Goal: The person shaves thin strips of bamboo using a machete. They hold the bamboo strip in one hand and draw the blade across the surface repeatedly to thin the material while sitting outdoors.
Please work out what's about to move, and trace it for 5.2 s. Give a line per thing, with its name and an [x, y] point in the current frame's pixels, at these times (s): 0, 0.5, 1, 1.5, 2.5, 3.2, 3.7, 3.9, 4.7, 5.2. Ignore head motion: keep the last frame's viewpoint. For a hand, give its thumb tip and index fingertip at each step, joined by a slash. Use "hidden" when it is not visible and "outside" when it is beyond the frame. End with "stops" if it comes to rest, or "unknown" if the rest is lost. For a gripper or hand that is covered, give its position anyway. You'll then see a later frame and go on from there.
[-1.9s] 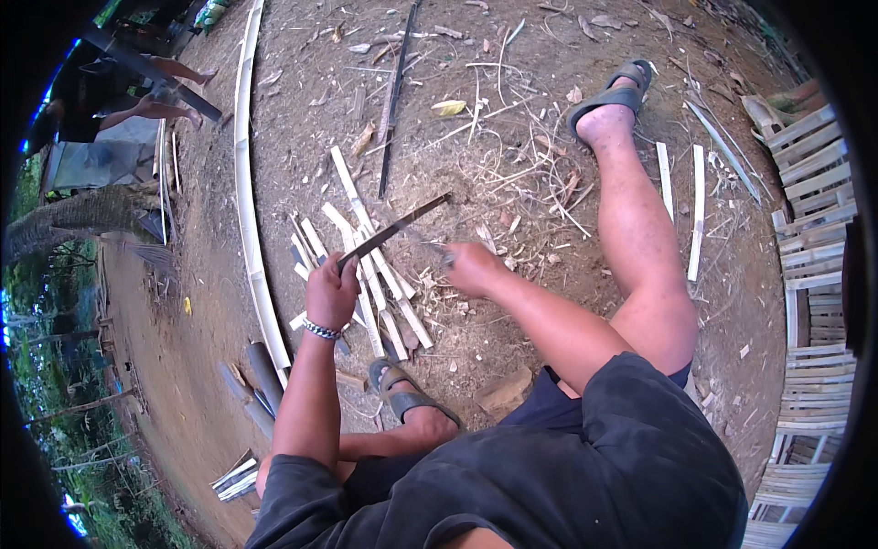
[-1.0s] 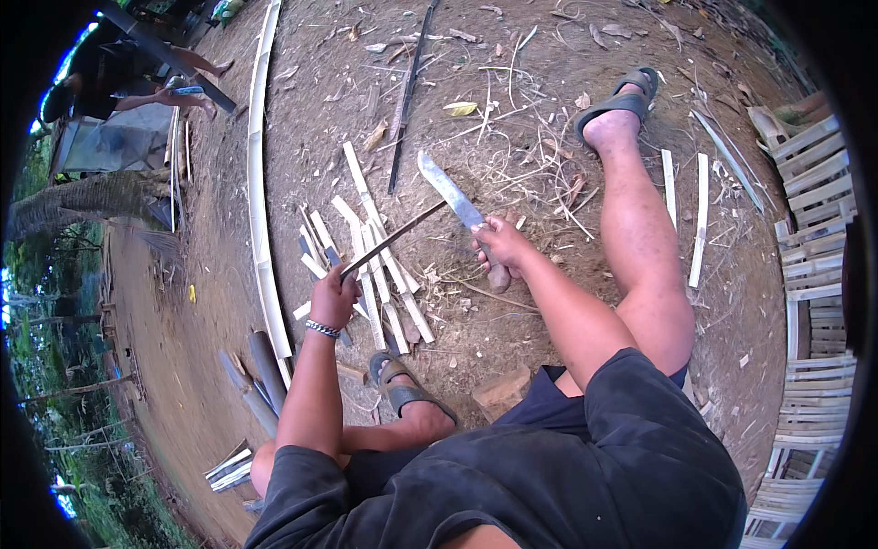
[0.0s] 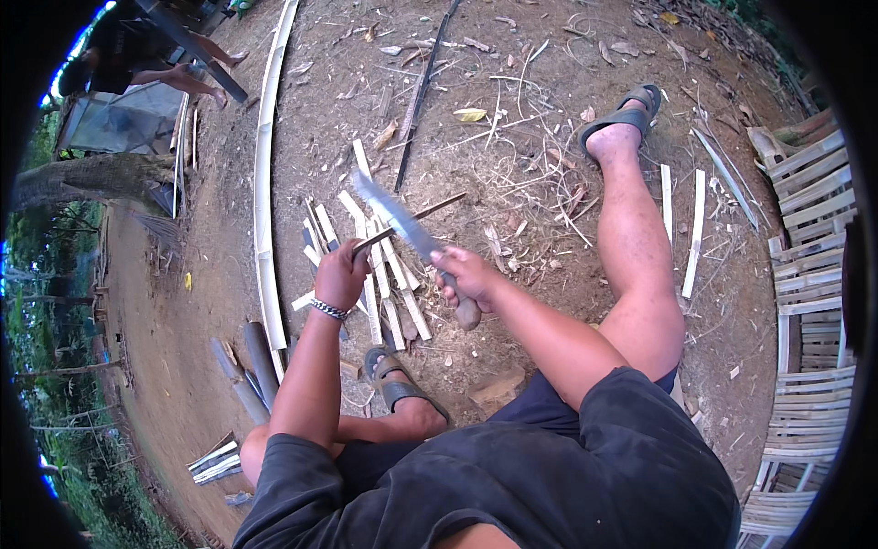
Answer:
machete: [414, 239] [550, 143] [533, 105] [568, 97] [466, 148] [451, 226] [424, 235] [415, 240] [467, 247] [439, 239]
dark-backed bamboo strip: [405, 224] [456, 214] [466, 229] [496, 212] [414, 234] stops
left hand: [364, 250]/[364, 248] [387, 270]/[405, 274] [449, 238]/[458, 221] [391, 283]/[386, 276] [392, 243]/[395, 231] [374, 261]/[380, 274] [370, 255]/[379, 270] [370, 253]/[380, 267] [363, 250]/[374, 260] [377, 252]/[376, 266]
right hand: [431, 256]/[433, 259] [508, 166]/[525, 167] [498, 155]/[519, 140] [522, 142]/[544, 126] [486, 220]/[495, 204] [470, 274]/[476, 251] [465, 276]/[469, 264] [470, 282]/[467, 274] [496, 281]/[496, 273] [486, 284]/[481, 273]

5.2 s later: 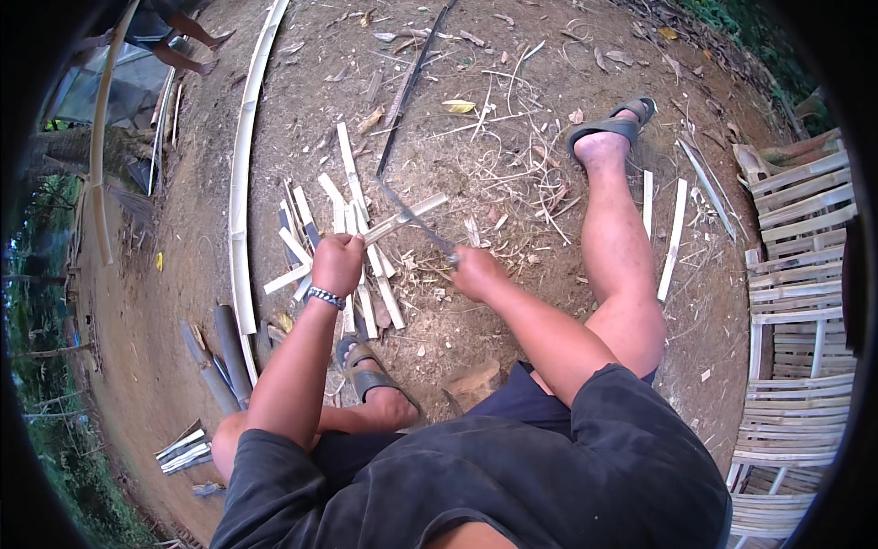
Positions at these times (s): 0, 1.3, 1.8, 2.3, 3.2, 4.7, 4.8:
machete: [423, 226] [416, 224] [453, 215] [453, 224] [467, 217] [426, 222] [446, 234]
dark-backed bamboo strip: [399, 221] [399, 227] [402, 221] [400, 222] [405, 217] [415, 219] [417, 219]
left hand: [361, 234]/[358, 249] [370, 246]/[360, 251] [371, 246]/[361, 255] [372, 243]/[361, 250] [365, 240]/[362, 237] [375, 245]/[364, 250] [377, 244]/[367, 250]
right hand: [467, 275]/[462, 263] [448, 271]/[445, 254] [474, 267]/[472, 258] [467, 269]/[468, 257] [481, 266]/[484, 262] [470, 275]/[459, 265] [478, 270]/[468, 260]

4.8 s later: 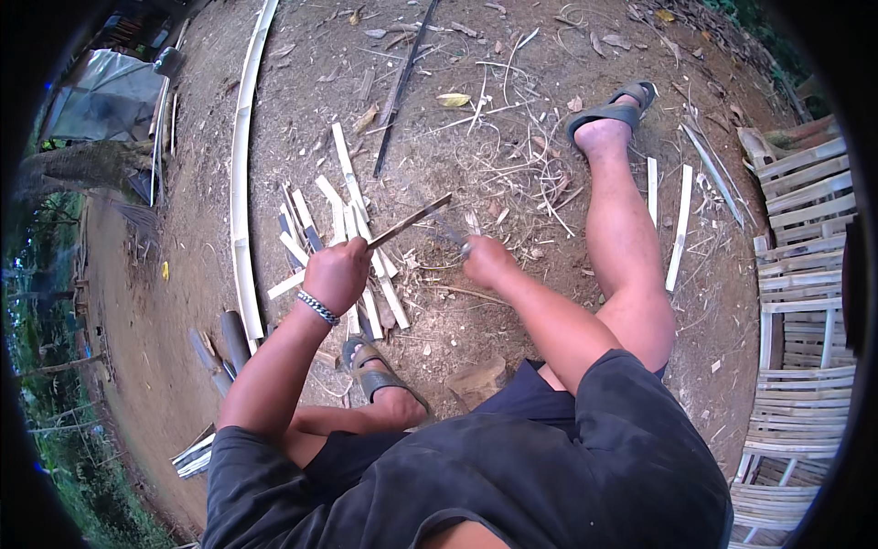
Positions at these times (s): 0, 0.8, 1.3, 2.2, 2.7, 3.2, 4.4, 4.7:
machete: [439, 233] [459, 219] [460, 213] [404, 228] [458, 222] [451, 220] [464, 235] [478, 242]
dark-backed bamboo strip: [403, 224] [396, 224] [404, 228] [397, 228] [354, 161] [664, 198] stops
left hand: [368, 251]/[358, 257] [358, 249]/[348, 254] [362, 258]/[360, 256] [340, 269]/[355, 252] [300, 230]/[309, 224] [632, 296]/[633, 265] [358, 294]/[345, 298] [372, 312]/[349, 310]
right hand: [473, 268]/[463, 258] [479, 264]/[479, 257] [487, 258]/[482, 249] [456, 278]/[452, 261] [488, 269]/[488, 265] [465, 271]/[471, 263] [467, 272]/[477, 267] [475, 275]/[482, 275]

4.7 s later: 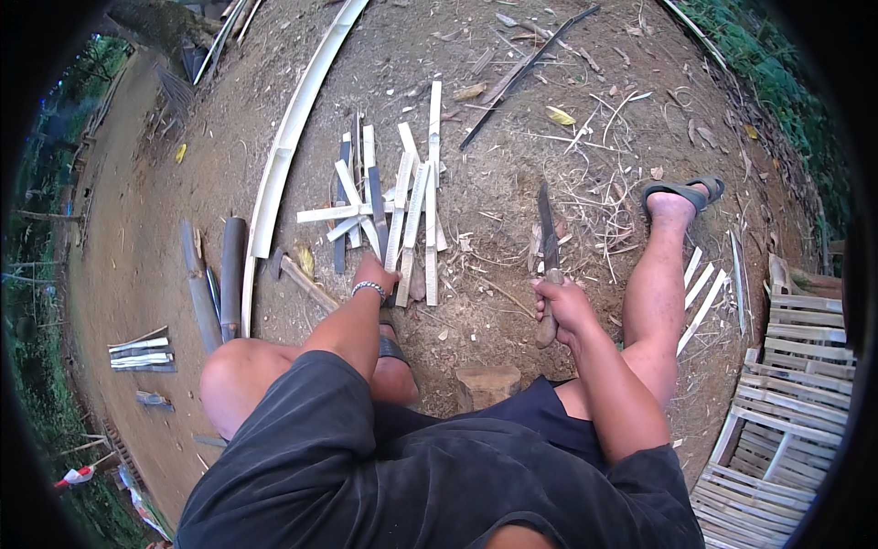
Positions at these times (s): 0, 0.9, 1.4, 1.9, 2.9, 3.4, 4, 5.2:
machete: [549, 254] [526, 253] [539, 266] [532, 228] [520, 210] [524, 202] [462, 199] [515, 228]
pale bamboo strip: [398, 213] [367, 162] [493, 181] [468, 187] hidden hidden [504, 204] [539, 193]
left hand: [399, 276]/[375, 264] [342, 144]/[340, 149] [486, 138]/[478, 140] [446, 175]/[442, 170] [494, 193]/[491, 186] [512, 197]/[505, 197] [453, 201]/[435, 222] [470, 193]/[456, 213]
right hand: [533, 283]/[539, 285] [514, 290]/[525, 292] [530, 302]/[538, 306] [522, 275]/[534, 272] [517, 264]/[525, 256] [518, 260]/[524, 251] [488, 269]/[498, 254] [521, 271]/[519, 255]

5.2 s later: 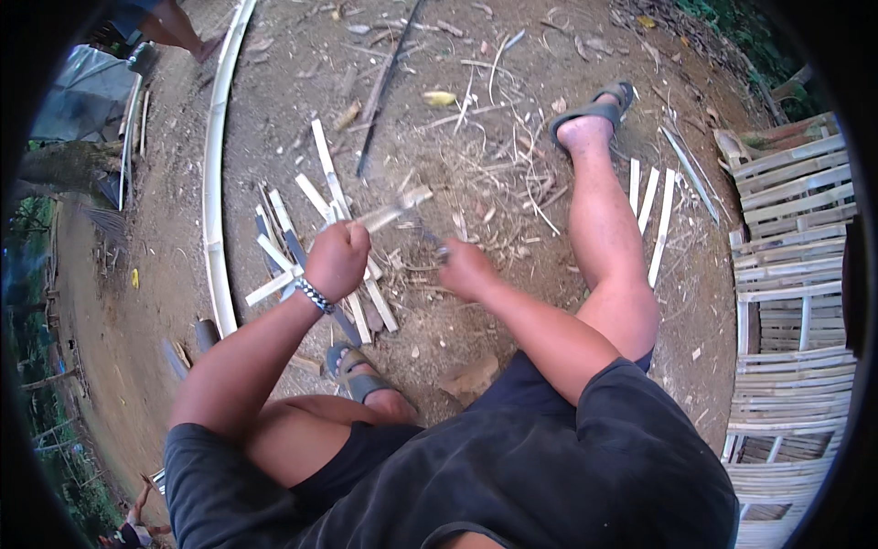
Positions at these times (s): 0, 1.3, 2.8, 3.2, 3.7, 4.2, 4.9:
machete: [425, 231] [414, 207] [371, 226] [371, 230] [445, 207] [447, 210] [393, 223]
pale bamboo strip: [388, 213] [390, 211] [381, 222] [382, 221] [393, 212] [367, 218] [367, 246]
left hand: [359, 226]/[358, 248] [364, 222]/[365, 244] [348, 252]/[342, 266] [355, 254]/[345, 263] [368, 237]/[360, 250] [334, 241]/[322, 248] [346, 274]/[327, 277]
right hand: [448, 268]/[442, 253] [462, 248]/[455, 237] [436, 274]/[433, 256] [432, 279]/[423, 262] [467, 256]/[466, 243] [466, 261]/[469, 253] [424, 283]/[418, 262]

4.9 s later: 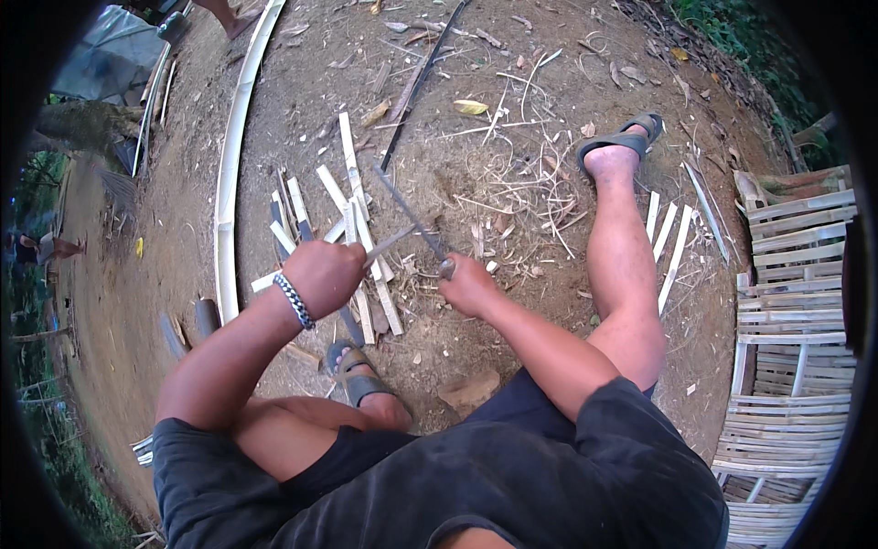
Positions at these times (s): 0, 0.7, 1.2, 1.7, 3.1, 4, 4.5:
machete: [416, 222] [410, 260] [396, 225] [457, 225] [430, 239] [451, 220] [448, 220]
pale bamboo strip: [388, 243] [389, 236] [379, 235] [400, 228] [379, 223] [375, 209] [392, 266]
left hand: [363, 268]/[344, 268] [363, 264]/[342, 269] [361, 250]/[341, 256] [361, 250]/[341, 254] [339, 236]/[321, 253] [334, 217]/[323, 219] [347, 253]/[337, 247]
right hand: [439, 286]/[435, 265] [433, 301]/[431, 274] [439, 279]/[433, 259] [477, 277]/[478, 262] [447, 282]/[442, 266] [474, 272]/[476, 267] [463, 274]/[467, 267]

